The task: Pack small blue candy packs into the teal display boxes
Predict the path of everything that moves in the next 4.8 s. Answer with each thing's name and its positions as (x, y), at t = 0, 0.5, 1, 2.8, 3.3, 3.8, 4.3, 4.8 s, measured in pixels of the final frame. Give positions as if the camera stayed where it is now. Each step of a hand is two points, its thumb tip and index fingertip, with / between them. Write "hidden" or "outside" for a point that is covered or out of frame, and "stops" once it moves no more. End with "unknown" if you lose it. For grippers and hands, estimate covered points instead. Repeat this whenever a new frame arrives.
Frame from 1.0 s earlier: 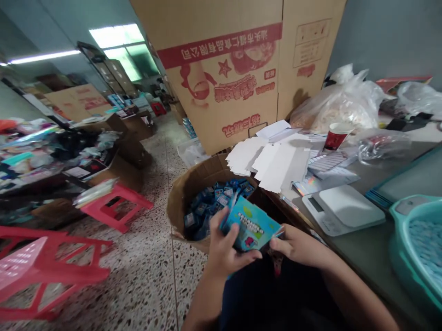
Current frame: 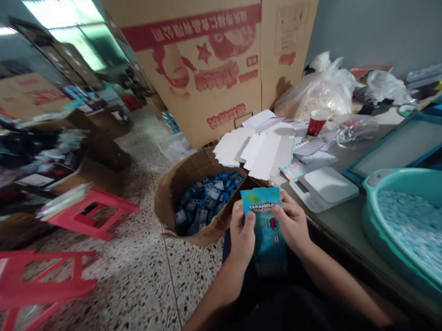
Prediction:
teal display box blank with white inside: (265, 230) (274, 234) (233, 223) (244, 270) (226, 246) (237, 235) (249, 224) (246, 237)
left hand: (251, 209)/(257, 205) (261, 214)/(263, 225) (225, 224)/(223, 217) (228, 260)/(236, 270) (202, 251)/(199, 245) unknown
right hand: (272, 203)/(275, 222) (264, 224)/(279, 230) (237, 228)/(238, 196) (238, 301)/(221, 264) (244, 247)/(240, 215) (261, 222)/(259, 204) (262, 211)/(265, 193) (257, 239)/(255, 200)

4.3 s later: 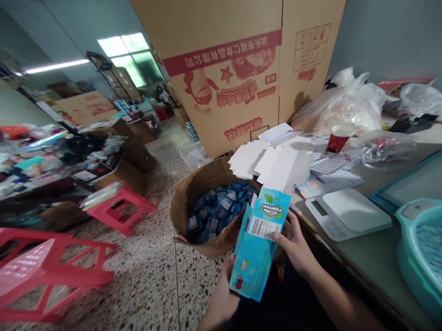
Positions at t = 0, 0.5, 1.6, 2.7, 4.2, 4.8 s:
teal display box blank with white inside: (260, 242) (257, 256) (244, 240) (242, 257) stops
left hand: (237, 252)/(246, 252) (265, 280)/(255, 248) (232, 248)/(217, 240) (239, 281)/(243, 278) (249, 280)/(249, 268) (250, 284)/(244, 273)
right hand: (275, 231)/(279, 211) (268, 262)/(269, 218) (263, 272)/(262, 233) (261, 287)/(255, 270) (262, 275)/(257, 271) (261, 279)/(257, 274)

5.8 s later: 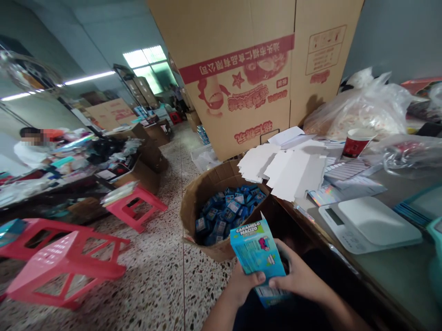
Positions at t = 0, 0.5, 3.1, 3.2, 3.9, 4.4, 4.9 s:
teal display box blank with white inside: (260, 257) (263, 268) (280, 238) (279, 232) (278, 252) (268, 245) (267, 245)
left hand: (264, 275)/(264, 251) (258, 287)/(258, 253) (269, 245)/(265, 248) (262, 238)/(255, 237) (255, 249)/(246, 230) (257, 229)/(242, 217) (255, 217)/(254, 215)
right hand: (268, 282)/(263, 246) (274, 277)/(264, 260) (278, 243)/(274, 232) (274, 247)/(271, 235) (276, 259)/(276, 248) (280, 246)/(281, 217) (286, 241)/(289, 218)

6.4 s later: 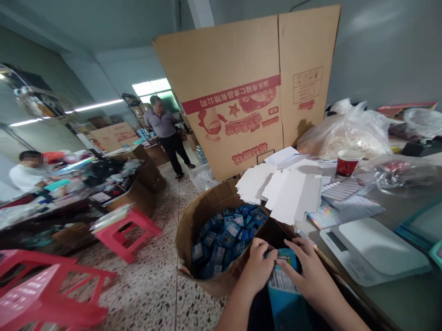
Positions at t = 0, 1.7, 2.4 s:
teal display box blank with white inside: (285, 285) (283, 257) outside
nested stack of teal display boxes: (423, 223) (423, 223) outside
right hand: (280, 259)/(283, 242) (289, 319)/(286, 316) outside

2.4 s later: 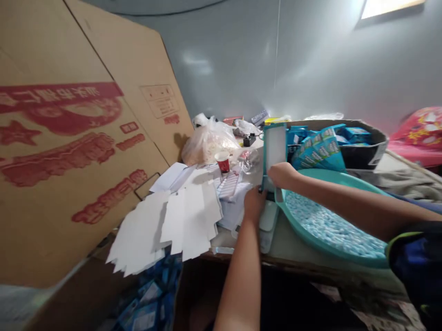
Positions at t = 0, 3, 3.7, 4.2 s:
teal display box blank with white inside: (275, 156) (273, 155) (269, 150) (268, 151)
nested stack of teal display boxes: (269, 162) (265, 164) (251, 157) (253, 156)
left hand: (266, 192)/(263, 188) (257, 181)/(256, 184) (262, 183)/(246, 170) (259, 183)/(249, 171)
right hand: (271, 179)/(274, 180) (264, 179)/(265, 181) (260, 175)/(261, 176) (261, 176)/(262, 177)

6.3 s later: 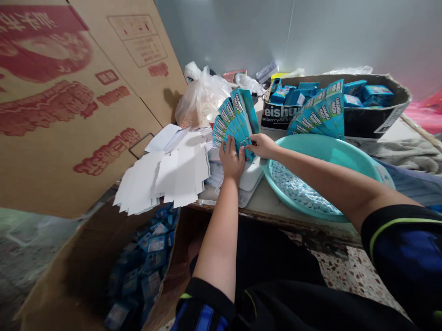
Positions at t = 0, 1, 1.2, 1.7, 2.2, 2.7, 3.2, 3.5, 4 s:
teal display box blank with white inside: (249, 120) (242, 124) (251, 118) (250, 126) (240, 146) stops
nested stack of teal display boxes: (233, 122) (228, 128) (237, 126) (237, 134) (225, 160) stops
teal display box blank with white inside: (182, 173) (182, 173) (182, 173) (188, 176) (184, 178) (135, 231) (152, 316) (169, 306) (184, 297)
left hand: (241, 147)/(233, 138) (243, 149)/(236, 136) (223, 152)/(220, 146) (206, 201)/(194, 193) (158, 207)/(165, 203) outside unknown
right hand: (247, 147)/(251, 149) (248, 150)/(251, 151) (250, 146)/(253, 149) (257, 149)/(256, 147) (222, 320)/outside (198, 297)/outside outside (167, 303)/(129, 291) (162, 298)/(170, 302)

